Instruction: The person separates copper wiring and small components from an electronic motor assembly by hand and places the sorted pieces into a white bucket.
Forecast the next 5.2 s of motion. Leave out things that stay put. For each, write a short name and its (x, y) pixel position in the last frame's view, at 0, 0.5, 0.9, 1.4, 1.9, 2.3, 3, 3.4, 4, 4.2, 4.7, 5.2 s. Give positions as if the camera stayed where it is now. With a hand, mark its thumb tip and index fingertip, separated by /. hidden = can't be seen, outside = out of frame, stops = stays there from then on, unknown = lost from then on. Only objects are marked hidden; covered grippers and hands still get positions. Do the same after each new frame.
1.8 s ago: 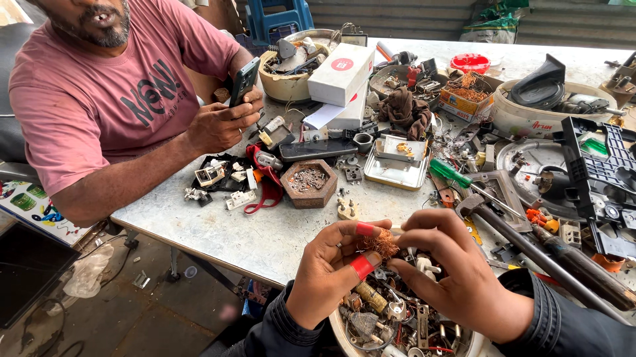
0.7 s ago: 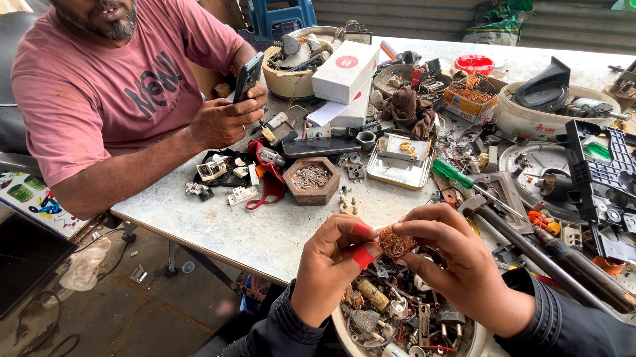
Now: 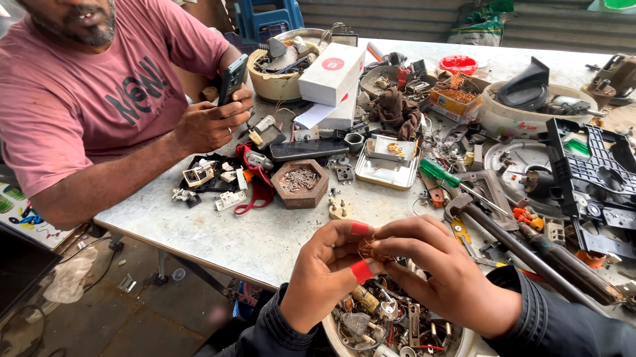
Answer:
tangled copper wire bundle: (372, 248) (372, 247) (359, 231) (350, 224) (377, 250) (373, 250) (352, 224) (356, 227) (358, 229) (355, 227) (354, 225) (357, 231)
left hand: (375, 266)/(368, 232) (373, 268)/(365, 221) (364, 249)/(363, 213) (355, 242)/(352, 207) (375, 271)/(376, 237) (367, 267)/(375, 237) (355, 240)/(349, 211) (357, 247)/(352, 213) (350, 249)/(352, 213) (353, 246)/(351, 213) (356, 244)/(350, 212) (361, 250)/(359, 213)
right hand: (385, 272)/(379, 247) (396, 264)/(375, 248) (393, 253)/(395, 213) (396, 290)/(375, 276) (409, 251)/(401, 238) (409, 250)/(409, 238) (381, 319)/(339, 295) (361, 321)/(334, 296) (376, 318)/(341, 293) (373, 310)/(351, 297) (372, 294)/(361, 276) (409, 244)/(394, 239)

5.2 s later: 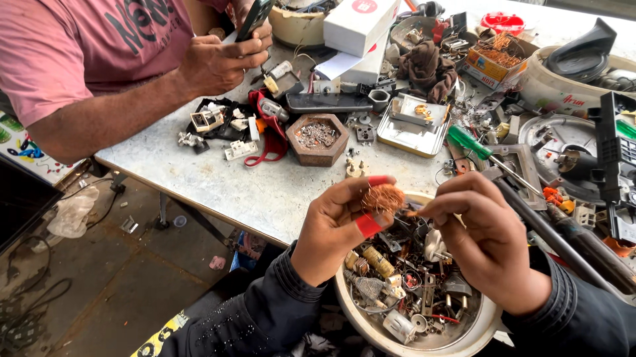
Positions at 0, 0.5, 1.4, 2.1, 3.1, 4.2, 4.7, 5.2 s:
tangled copper wire bundle: (383, 199) (395, 208) (397, 211) (390, 214) (386, 210) (394, 235) (395, 227) (383, 203)
left hand: (386, 220)/(386, 180) (399, 231)/(400, 192) (403, 237)/(400, 194) (394, 228)/(395, 200) (388, 224)/(387, 198) (388, 236)/(393, 190) (391, 235)/(396, 186) (381, 209)/(375, 167)
right hand: (440, 219)/(425, 212) (444, 219)/(432, 212) (426, 228)/(420, 216) (417, 237)/(421, 222) (406, 235)/(412, 224) (396, 264)/(390, 209) (396, 252)/(385, 210) (416, 294)/(430, 261)

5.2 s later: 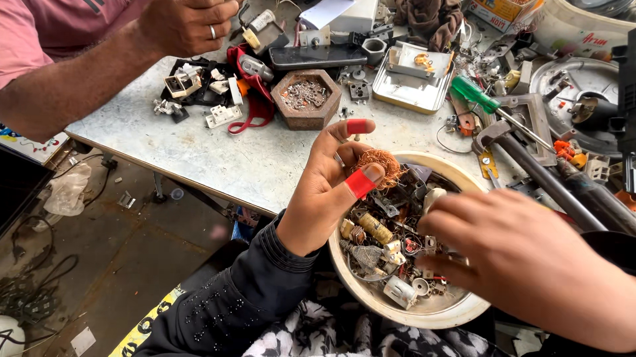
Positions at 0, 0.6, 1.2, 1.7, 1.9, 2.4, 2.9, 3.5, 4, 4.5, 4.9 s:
tangled copper wire bundle: (380, 168) (406, 211) (412, 223) (407, 198) (399, 191) (391, 194) (383, 201) (379, 193) (371, 177) (385, 183) (388, 187)
left hand: (378, 174)/(370, 127) (403, 235)/(418, 202) (406, 240)/(422, 204) (401, 213)/(416, 182) (394, 209)/(406, 172) (378, 198)/(388, 164) (368, 204)/(377, 176) (367, 198)/(371, 165) (361, 188)/(364, 159) (376, 194)/(376, 162) (380, 202)/(378, 166)
right hand: (416, 263)/(433, 228) (450, 225)/(447, 208) (449, 215)/(442, 200) (435, 240)/(416, 211) (436, 234)/(415, 203) (440, 237)/(422, 207) (424, 223)/(416, 174) (419, 227)/(413, 209) (487, 184)/(480, 168) (453, 304)/(456, 281) (430, 287)/(413, 271)

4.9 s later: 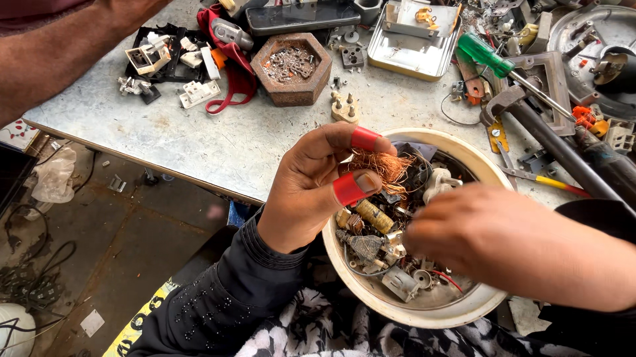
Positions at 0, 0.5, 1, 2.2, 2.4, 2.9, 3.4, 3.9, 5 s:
small silver motor with white end cap: (400, 284) (416, 269) (432, 199) hidden hidden hidden hidden hidden hidden
left hand: (373, 185)/(369, 144) (374, 186)/(369, 146) (375, 187)/(371, 147) (373, 192)/(368, 151) (375, 192)/(371, 155) stops
right hand: (429, 271)/(411, 254) (455, 271)/(442, 253) (453, 224)/(452, 192) (454, 254)/(392, 212) (452, 255)/(388, 218) (427, 238)/(371, 201) (438, 262)/(435, 252) (444, 252)/(429, 237) (428, 246)/(423, 233)

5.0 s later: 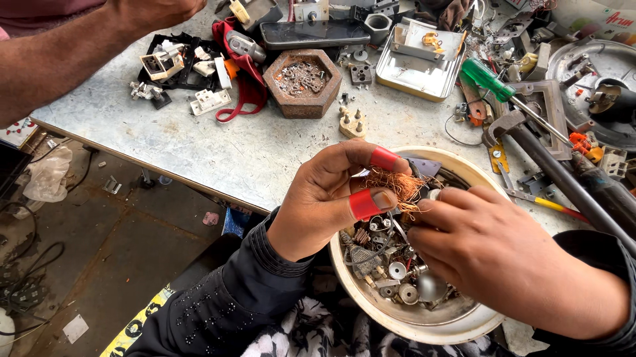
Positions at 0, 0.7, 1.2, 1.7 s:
right hand: (431, 260)/(427, 247) (431, 260)/(415, 246) (422, 244)/(408, 229) (429, 259)/(398, 241)

